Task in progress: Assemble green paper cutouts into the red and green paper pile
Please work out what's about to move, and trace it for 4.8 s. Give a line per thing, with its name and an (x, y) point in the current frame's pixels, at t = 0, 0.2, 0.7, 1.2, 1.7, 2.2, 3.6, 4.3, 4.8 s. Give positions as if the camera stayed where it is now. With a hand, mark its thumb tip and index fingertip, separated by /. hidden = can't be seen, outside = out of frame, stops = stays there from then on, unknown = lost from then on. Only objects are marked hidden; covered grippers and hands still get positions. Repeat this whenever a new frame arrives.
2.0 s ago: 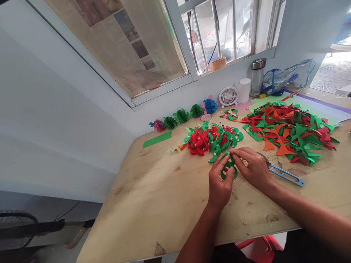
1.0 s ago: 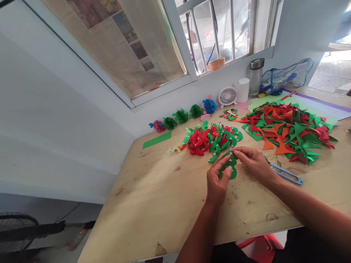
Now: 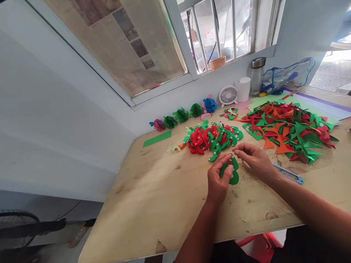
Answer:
green paper cutout with white tape dots: (233, 169) (232, 168) (232, 165) (232, 164) (232, 164) (231, 163) (232, 161) stops

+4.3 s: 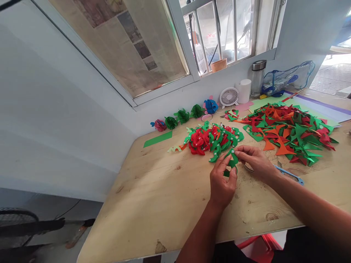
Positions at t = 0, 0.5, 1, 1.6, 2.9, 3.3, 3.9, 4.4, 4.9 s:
green paper cutout with white tape dots: (233, 161) (233, 161) (235, 162) (233, 162) (237, 167) stops
left hand: (234, 169)/(233, 154) (235, 170)/(234, 155) (237, 171)/(236, 156) (235, 171)/(235, 155) (240, 175)/(240, 158) (239, 173)/(239, 157) (241, 175)/(242, 158) (247, 177)/(247, 165) (236, 166)/(239, 163)

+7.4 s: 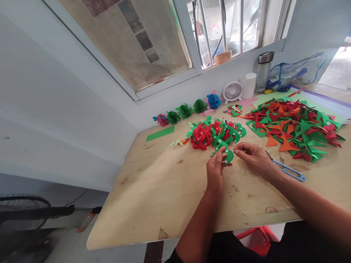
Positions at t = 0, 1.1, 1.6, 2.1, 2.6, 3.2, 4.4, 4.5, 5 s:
left hand: (219, 153)/(225, 148) (234, 161)/(231, 154) (233, 159)/(229, 153) (231, 157)/(228, 154) (222, 153)/(222, 153) (229, 157)/(226, 157) (229, 157)/(227, 158) stops
right hand: (233, 151)/(233, 154) (232, 151)/(232, 155) (233, 151)/(232, 154) (235, 148)/(234, 150) (233, 153)/(231, 156) (232, 158)/(230, 160) (233, 156)/(232, 157) stops

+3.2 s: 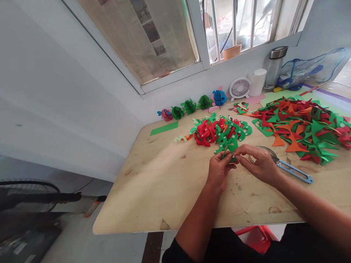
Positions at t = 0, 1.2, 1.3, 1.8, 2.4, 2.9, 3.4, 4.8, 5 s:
right hand: (237, 156)/(235, 158) (239, 154)/(237, 155) (239, 154)/(237, 155) (238, 153)/(237, 155) (239, 154)/(238, 155) (239, 154)/(237, 155) (239, 155)/(235, 155) (239, 150)/(242, 158) (235, 153)/(243, 162)

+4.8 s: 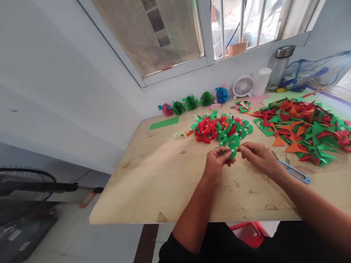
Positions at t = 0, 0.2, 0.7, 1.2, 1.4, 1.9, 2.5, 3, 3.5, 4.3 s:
green paper cutout with white tape dots: (233, 148) (235, 150) (237, 152) (236, 150) (236, 151) (236, 150) (239, 156) (239, 154) (237, 151) (239, 149)
left hand: (233, 153)/(230, 153) (237, 154)/(233, 156) (237, 153)/(234, 157) (243, 157)/(235, 158) (245, 159)/(237, 151) (239, 154)/(233, 155) (245, 156)/(241, 163) (242, 154)/(240, 163) (243, 155)/(238, 157) (234, 151)/(232, 150)
right hand: (239, 148)/(241, 156) (236, 151)/(243, 160) (237, 151)/(245, 160) (237, 151)/(248, 161) (238, 149)/(248, 159) (241, 143)/(243, 157) (238, 147)/(242, 154) (239, 145)/(244, 154) (240, 147)/(244, 155) (241, 144)/(246, 154)

